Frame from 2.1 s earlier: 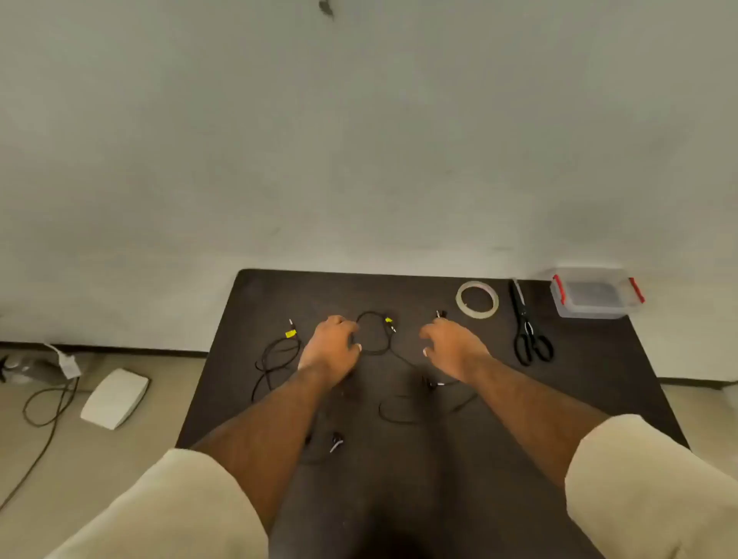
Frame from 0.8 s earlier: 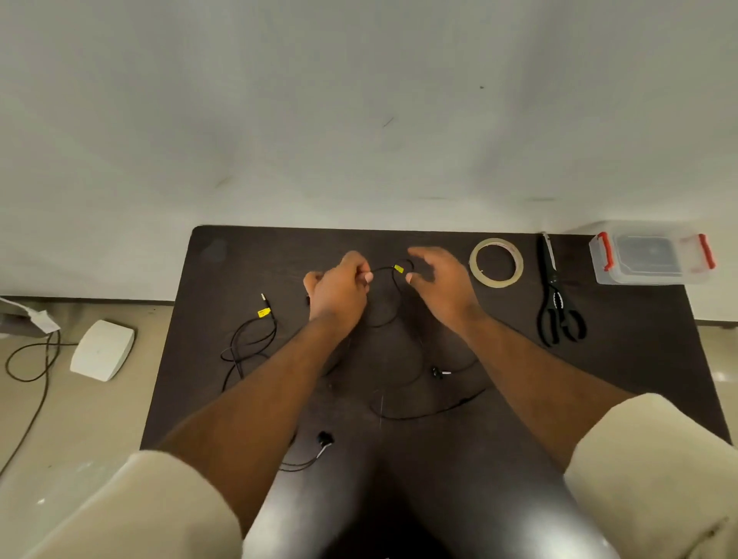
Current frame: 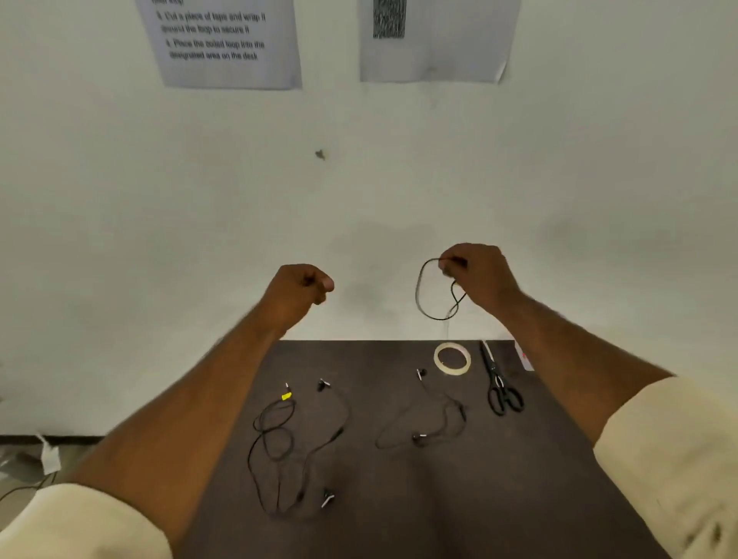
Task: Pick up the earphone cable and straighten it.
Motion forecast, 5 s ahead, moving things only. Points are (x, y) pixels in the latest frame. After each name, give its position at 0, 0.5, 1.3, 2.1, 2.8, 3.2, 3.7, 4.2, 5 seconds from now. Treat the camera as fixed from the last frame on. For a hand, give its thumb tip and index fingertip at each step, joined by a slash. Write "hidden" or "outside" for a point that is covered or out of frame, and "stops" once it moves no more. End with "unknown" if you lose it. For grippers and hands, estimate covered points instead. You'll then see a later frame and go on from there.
black wired earphones with yellow tag: (445, 318) (355, 365) (346, 231) (323, 221) (390, 246) (410, 222) (441, 204) (409, 212) (416, 267)
left hand: (320, 289)/(333, 292) (382, 276)/(385, 282) (300, 233)/(301, 247) (310, 220)/(319, 227) (378, 245)/(374, 256) (353, 228)/(352, 243) (302, 225)/(310, 237) (252, 216)/(274, 222) (394, 216)/(380, 204)
right hand: (442, 265)/(437, 271) (409, 258)/(407, 260) (518, 225)/(521, 234) (487, 278)/(501, 255) (378, 257)/(377, 249) (424, 225)/(425, 225) (526, 197)/(520, 193) (557, 222)/(548, 216) (396, 226)/(391, 212)

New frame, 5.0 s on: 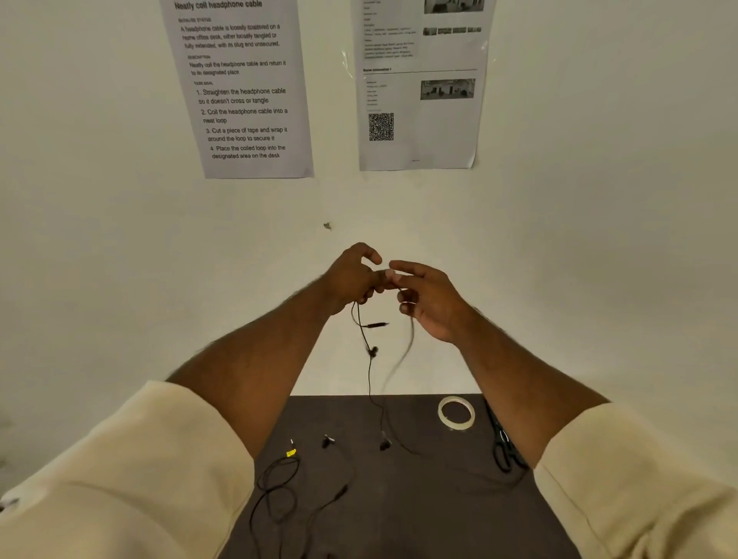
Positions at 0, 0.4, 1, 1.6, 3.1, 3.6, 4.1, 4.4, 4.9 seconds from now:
black wired earphones with yellow tag: (411, 317) (428, 325) (438, 248) (465, 241) (394, 460) (364, 284) (350, 307) (376, 318) (341, 360)
left hand: (390, 274)/(378, 264) (388, 271)/(382, 279) (349, 282)/(346, 296) (304, 272)/(304, 278) (390, 322)/(389, 326) (290, 260)/(289, 265) (273, 328)/(276, 331) (318, 317)/(310, 310) (384, 314)/(379, 323)
right hand: (392, 282)/(387, 271) (394, 276)/(393, 274) (445, 249)/(443, 246) (481, 242)/(482, 238) (396, 327)/(399, 330) (431, 312)/(433, 322) (426, 300)/(429, 303) (388, 310)/(394, 311) (380, 326)/(390, 331)

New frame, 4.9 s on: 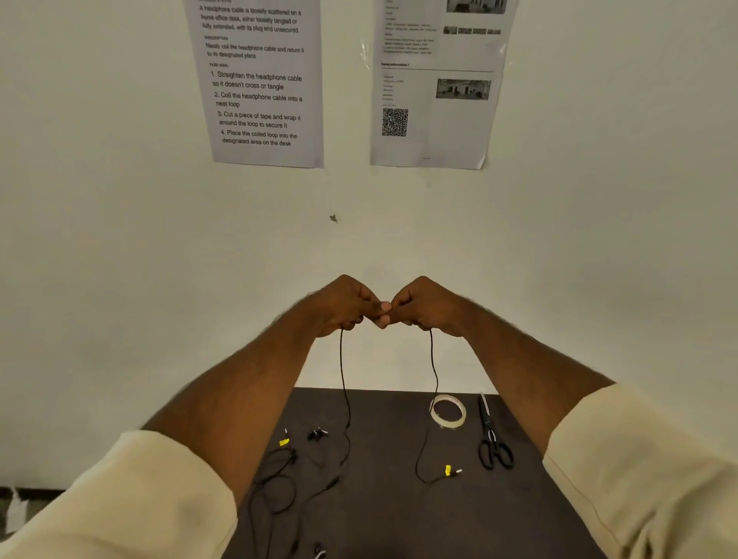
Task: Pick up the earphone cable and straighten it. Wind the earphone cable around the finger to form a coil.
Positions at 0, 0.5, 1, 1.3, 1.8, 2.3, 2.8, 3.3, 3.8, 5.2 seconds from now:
black wired earphones with yellow tag: (344, 352) (349, 252) (381, 301) (366, 344) (269, 293) (399, 353) (392, 351) (389, 359) (341, 349) (427, 270)
left hand: (388, 308)/(382, 317) (268, 261)/(283, 259) (383, 255)/(384, 257) (405, 273)/(397, 278) (293, 220)/(304, 218) (408, 254)/(409, 260) (407, 229)/(408, 234) (397, 271)/(405, 275) (398, 304)/(390, 310) (407, 292)/(418, 302)
right hand: (383, 320)/(393, 325) (467, 261)/(471, 267) (408, 257)/(416, 261) (397, 272)/(410, 281) (440, 261)/(442, 276) (419, 255)/(419, 270) (402, 282)/(392, 278) (409, 244)/(402, 235) (419, 280)/(409, 265) (419, 242)/(414, 222)

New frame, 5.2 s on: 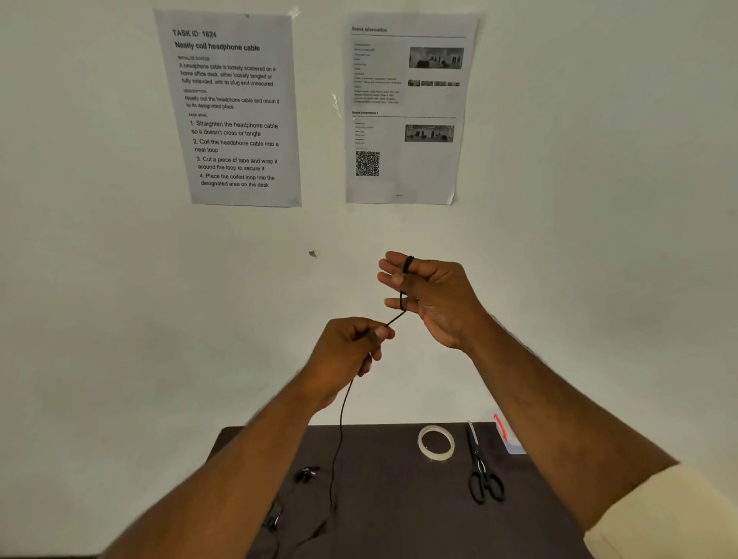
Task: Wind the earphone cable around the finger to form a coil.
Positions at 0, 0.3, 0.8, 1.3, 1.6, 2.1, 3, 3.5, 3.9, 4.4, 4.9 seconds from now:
black wired earphones with yellow tag: (401, 305) (391, 340) (385, 335) (393, 294) (385, 332) (382, 348) (393, 315) (389, 347) (383, 288) (387, 287) (379, 319)
left hand: (383, 327)/(394, 337) (370, 329)/(367, 331) (383, 292)/(388, 302) (380, 331)/(392, 345) (359, 348)/(359, 354) (370, 310)/(372, 309) (373, 349)/(368, 354) (378, 309)/(383, 311) (385, 310)/(396, 313) (370, 316)/(389, 321) (358, 321)/(358, 320)
right hand: (392, 279)/(386, 259) (393, 327)/(381, 315) (380, 343)/(356, 338) (391, 269)/(380, 254) (385, 330)/(395, 342) (371, 344)/(359, 344) (388, 314)/(375, 300) (379, 347)/(361, 344) (380, 272)/(359, 256) (384, 274)/(373, 255) (381, 329)/(385, 343)

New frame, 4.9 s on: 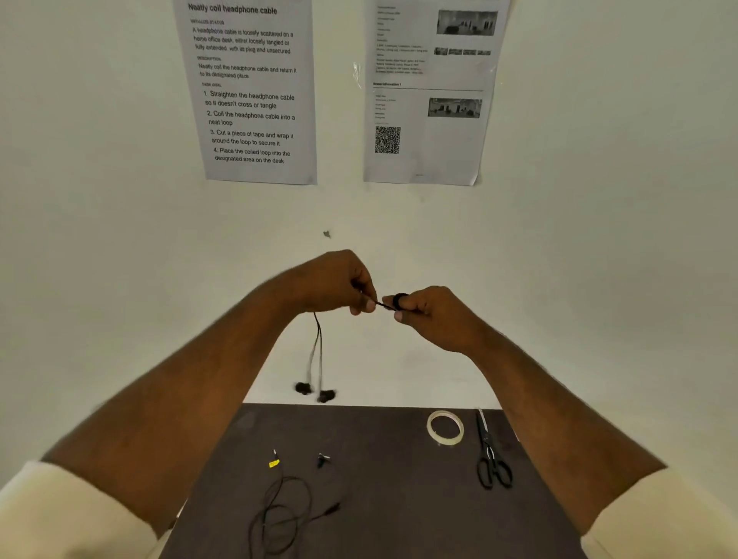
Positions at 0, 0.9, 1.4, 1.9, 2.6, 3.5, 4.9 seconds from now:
black wired earphones with yellow tag: (395, 303) (407, 293) (397, 314) (407, 364) (410, 364) (397, 340) (395, 400)
left hand: (374, 305)/(374, 304) (393, 319)/(411, 325) (388, 353)/(391, 340) (387, 334)/(401, 329) (395, 341)/(386, 357) (382, 318)/(391, 326) (416, 396)/(406, 407)
right hand: (397, 313)/(401, 328) (409, 276)/(391, 262) (393, 322)/(381, 310) (394, 358)/(378, 359) (406, 345)/(395, 347) (406, 345)/(395, 316) (411, 389)/(401, 392)

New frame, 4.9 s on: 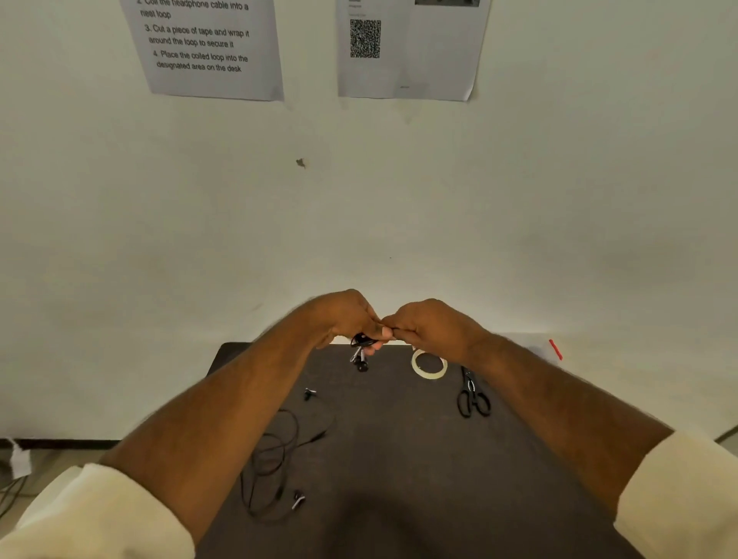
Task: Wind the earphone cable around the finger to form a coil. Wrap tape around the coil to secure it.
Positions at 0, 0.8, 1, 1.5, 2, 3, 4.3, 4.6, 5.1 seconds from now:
black wired earphones with yellow tag: (371, 340) (415, 336) (406, 329) (388, 342) (393, 347) (397, 331) (385, 374) (401, 359) (404, 353)
roll of masking tape: (429, 363) (429, 363) (429, 363) (422, 365) (433, 359) (411, 363) (419, 396) (420, 386) (421, 382)
left hand: (392, 336)/(382, 347) (400, 338)/(405, 340) (389, 334)/(395, 340) (376, 350)/(381, 355) (382, 353)/(387, 359) (392, 336)/(398, 347) (397, 370)/(407, 377) (407, 362)/(407, 374) (413, 349)/(418, 343)
right hand: (388, 329)/(378, 332) (418, 339)/(418, 349) (416, 325)/(415, 310) (415, 359)/(410, 354) (414, 354)/(411, 354) (405, 345)/(399, 337) (403, 359)/(401, 363) (408, 352)/(406, 358) (409, 342)/(416, 341)

